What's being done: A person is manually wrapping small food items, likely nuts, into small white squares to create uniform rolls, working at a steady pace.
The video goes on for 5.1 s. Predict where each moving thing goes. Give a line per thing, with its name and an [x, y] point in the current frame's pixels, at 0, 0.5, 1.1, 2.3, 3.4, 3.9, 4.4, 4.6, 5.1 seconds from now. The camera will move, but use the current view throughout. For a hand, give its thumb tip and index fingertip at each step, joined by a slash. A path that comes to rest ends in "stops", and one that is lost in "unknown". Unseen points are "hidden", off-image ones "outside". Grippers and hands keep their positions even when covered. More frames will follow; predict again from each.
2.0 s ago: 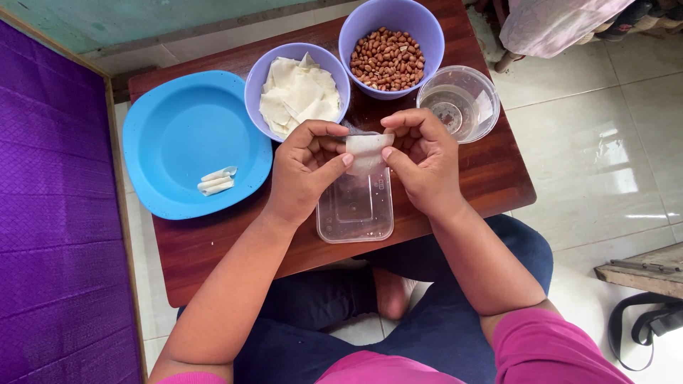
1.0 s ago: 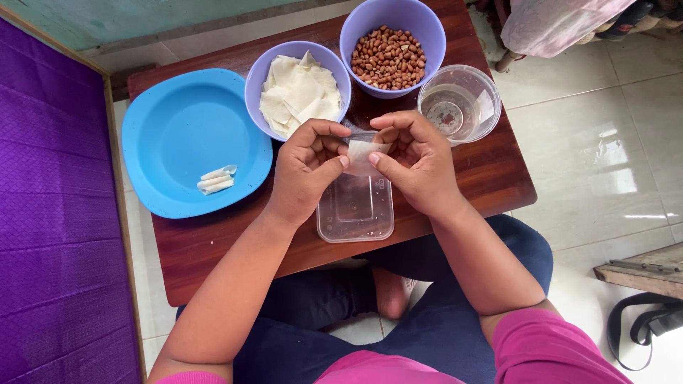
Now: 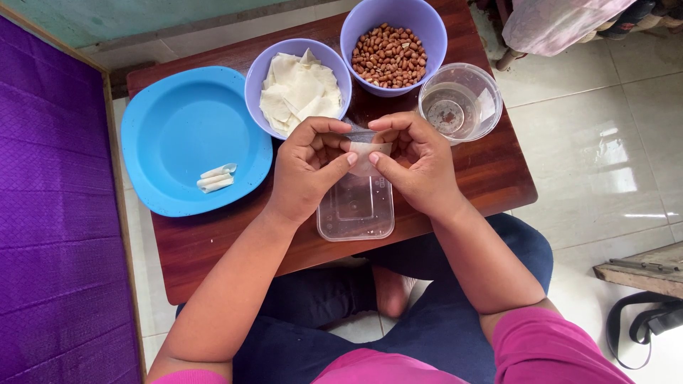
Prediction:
small white square wrapper: [365, 157] [363, 156] [363, 134] [364, 142] [364, 157] [353, 184] [352, 184] [353, 185] [357, 170]
left hand: [358, 156]/[350, 128] [353, 152]/[344, 130] [363, 158]/[351, 137] [361, 163]/[349, 123] [362, 161]/[370, 139] [347, 181]/[351, 163] [339, 185]/[344, 169] [342, 180]/[344, 168] [353, 172]/[352, 168]
right hand: [371, 155]/[375, 123] [371, 152]/[375, 114] [367, 151]/[382, 112] [377, 145]/[395, 91] [373, 151]/[383, 93] [360, 166]/[347, 133] [364, 179]/[368, 174] [359, 184]/[366, 169] [364, 177]/[361, 170]

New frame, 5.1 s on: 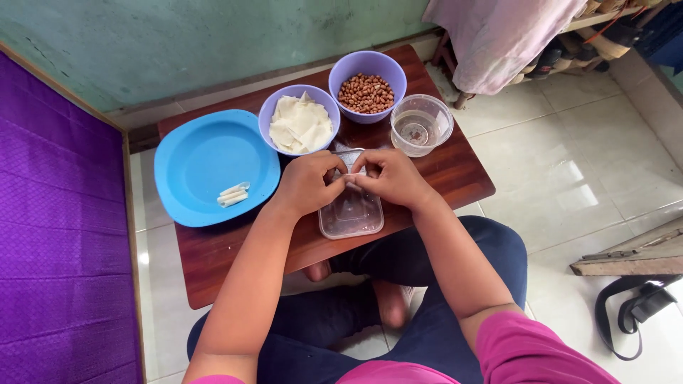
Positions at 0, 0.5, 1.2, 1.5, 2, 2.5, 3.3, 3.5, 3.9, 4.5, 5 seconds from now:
small white square wrapper: [350, 177] [357, 175] [360, 175] [373, 177] [359, 174] [360, 180] stops
left hand: [346, 179]/[346, 176] [361, 185]/[358, 177] [358, 188]/[353, 182] [363, 182]/[369, 175] [351, 188]/[353, 176] [353, 188]/[353, 173] [354, 193]/[355, 170] [359, 199]/[359, 172] [359, 197]/[362, 172] [355, 195]/[358, 172] [352, 192]/[355, 170]
right hand: [355, 182]/[353, 176] [366, 184]/[366, 173] [364, 188]/[362, 184] [368, 185]/[364, 186] [374, 187]/[365, 174] [367, 188]/[368, 153] [369, 191]/[367, 155] [370, 191]/[365, 156] [373, 192]/[367, 162] stops

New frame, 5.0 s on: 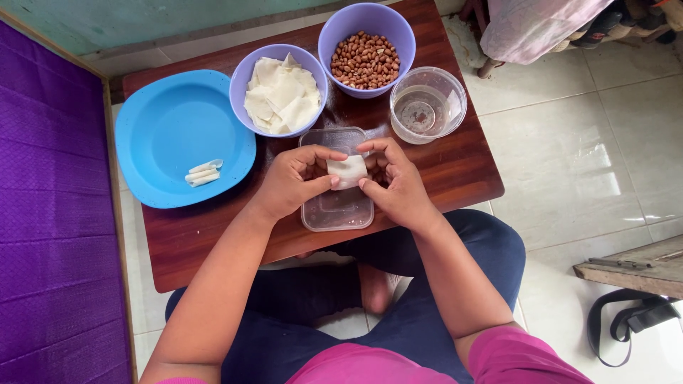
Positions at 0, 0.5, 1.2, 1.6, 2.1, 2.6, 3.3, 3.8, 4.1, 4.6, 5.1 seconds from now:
small white square wrapper: [347, 172] [345, 173] [344, 178] [342, 186] [341, 184] [344, 179] [347, 179] stops
left hand: [337, 182]/[342, 157] [337, 182]/[345, 154] [338, 185]/[346, 155] [342, 184]/[344, 159] [342, 184]/[345, 167] [342, 183]/[342, 163] [347, 189]/[345, 171] [343, 187]/[339, 177] [342, 182]/[338, 176] [336, 178]/[342, 178] [336, 181]/[342, 170]
right hand: [362, 182]/[359, 147] [364, 179]/[361, 145] [361, 173]/[366, 142] [354, 180]/[358, 146] [351, 184]/[353, 151] [346, 192]/[346, 164] [354, 182]/[353, 175] [356, 180]/[355, 175] [359, 177]/[359, 182] [353, 184]/[354, 175] [351, 181]/[349, 168]

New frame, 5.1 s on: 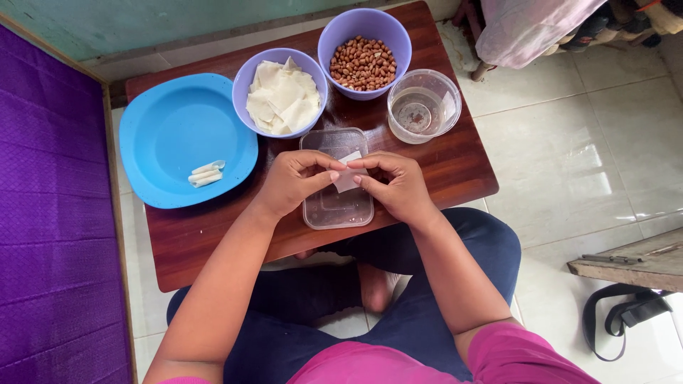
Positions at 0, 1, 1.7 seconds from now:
right hand: [352, 179]/[350, 166] [347, 183]/[348, 149] [347, 177]/[347, 170]

